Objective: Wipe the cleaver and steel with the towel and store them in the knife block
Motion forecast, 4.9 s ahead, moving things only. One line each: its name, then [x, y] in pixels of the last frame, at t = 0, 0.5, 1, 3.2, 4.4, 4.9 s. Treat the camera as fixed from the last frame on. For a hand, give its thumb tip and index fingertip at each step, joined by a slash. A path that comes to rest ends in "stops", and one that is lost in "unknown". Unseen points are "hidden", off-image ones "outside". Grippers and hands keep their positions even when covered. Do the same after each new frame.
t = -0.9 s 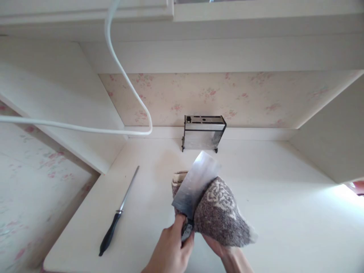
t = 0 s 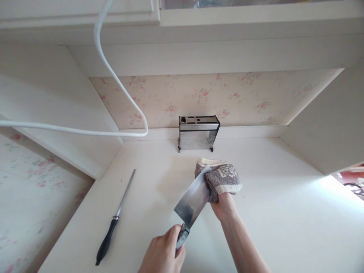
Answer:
cleaver with grey marbled handle: [192, 203] [164, 191] [182, 191] [200, 167] [184, 174] [181, 207]
brown patterned towel: [220, 179] [216, 187] [195, 198] [200, 193] hidden [221, 166]
left hand: [180, 242]/[185, 233] [151, 230]/[164, 221] [168, 226]/[179, 229] [181, 226]/[189, 211] [171, 227]/[175, 246] [155, 239]/[163, 244]
right hand: [212, 175]/[216, 166] [232, 196]/[217, 187] [192, 198]/[194, 184] [209, 181]/[199, 179] unknown

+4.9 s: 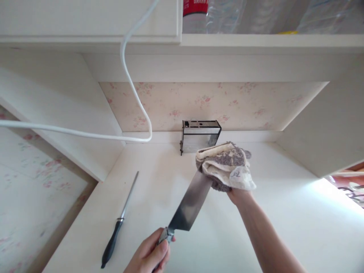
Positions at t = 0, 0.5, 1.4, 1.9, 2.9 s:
cleaver with grey marbled handle: [189, 206] [195, 184] [189, 215] [191, 189] [210, 204]
brown patterned towel: [225, 167] [206, 216] [228, 169] [240, 174] [264, 183]
left hand: [166, 236]/[173, 243] [185, 224]/[187, 212] [179, 254]/[180, 240] [172, 227]/[185, 248] [212, 229]/[210, 236]
right hand: [236, 162]/[230, 156] [204, 202]/[199, 202] [233, 161]/[232, 156] unknown

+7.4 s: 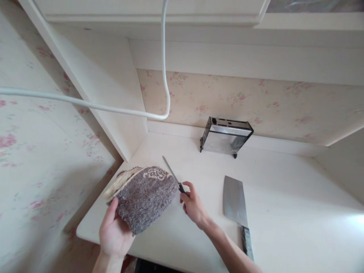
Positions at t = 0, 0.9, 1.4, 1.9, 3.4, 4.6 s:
honing steel with black handle: [180, 186] [189, 214] [191, 214] [203, 233] [217, 226] [213, 204]
brown patterned towel: [143, 197] [176, 193] [186, 191] hidden [166, 179] [187, 189]
left hand: [120, 199]/[127, 186] [161, 192]/[171, 183] [181, 180]/[185, 180] unknown
right hand: [182, 194]/[180, 187] [193, 215]/[186, 233] [188, 210]/[187, 227] [208, 246]/[203, 259] [219, 244]/[206, 241] [210, 218]/[204, 229]

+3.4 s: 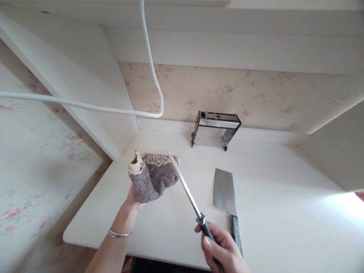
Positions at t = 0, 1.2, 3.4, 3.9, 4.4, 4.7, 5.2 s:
honing steel with black handle: [200, 218] [194, 198] hidden [206, 209] [202, 209] stops
brown patterned towel: [154, 176] [175, 184] [131, 166] [150, 189] [160, 197] [159, 197] [220, 218]
left hand: [144, 168]/[153, 165] [166, 176]/[173, 175] [123, 163]/[126, 155] [142, 182]/[146, 176] [147, 188]/[158, 180] [136, 192]/[152, 180] unknown
right hand: [204, 235]/[194, 233] [196, 210]/[192, 221] unknown

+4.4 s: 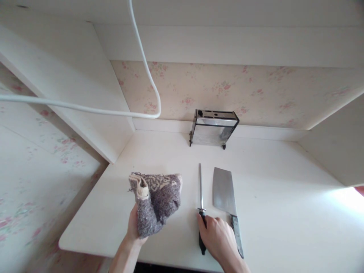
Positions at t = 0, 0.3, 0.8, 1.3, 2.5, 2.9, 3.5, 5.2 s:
cleaver with grey marbled handle: [226, 200] [226, 200] [226, 200] [226, 200] [229, 199] [233, 194] [315, 130] [236, 104]
brown patterned towel: [156, 200] [154, 201] [210, 219] [313, 229] [289, 216] stops
left hand: [143, 192]/[155, 182] [131, 197]/[149, 183] unknown
right hand: [199, 214]/[203, 230] [201, 215]/[204, 224] [226, 212]/[216, 206] [330, 215]/[308, 221] [232, 249]/[226, 235] [242, 244]/[240, 220] [325, 129]/[327, 125] [231, 107]/[232, 112]

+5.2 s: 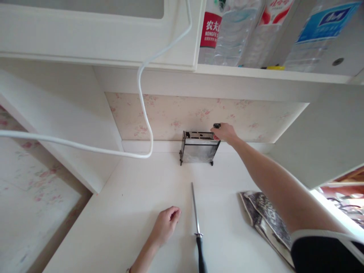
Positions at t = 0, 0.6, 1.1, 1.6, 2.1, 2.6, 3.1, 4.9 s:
honing steel with black handle: [198, 233] [198, 233] [199, 228] [203, 196] [195, 110] [201, 110] [214, 105] [209, 131]
left hand: [181, 210]/[182, 218] [182, 211]/[184, 218] [208, 261]/[211, 262] [205, 196]/[210, 195] [196, 101]/[186, 100] [202, 103]/[195, 103] [219, 101]/[214, 99] [195, 145]/[194, 141]
right hand: [212, 130]/[214, 134] [219, 144]/[221, 141] [224, 200]/[221, 201] [223, 200]/[219, 201] [223, 200]/[219, 202] [222, 199]/[218, 200] [222, 199]/[218, 200] [222, 137]/[220, 140]

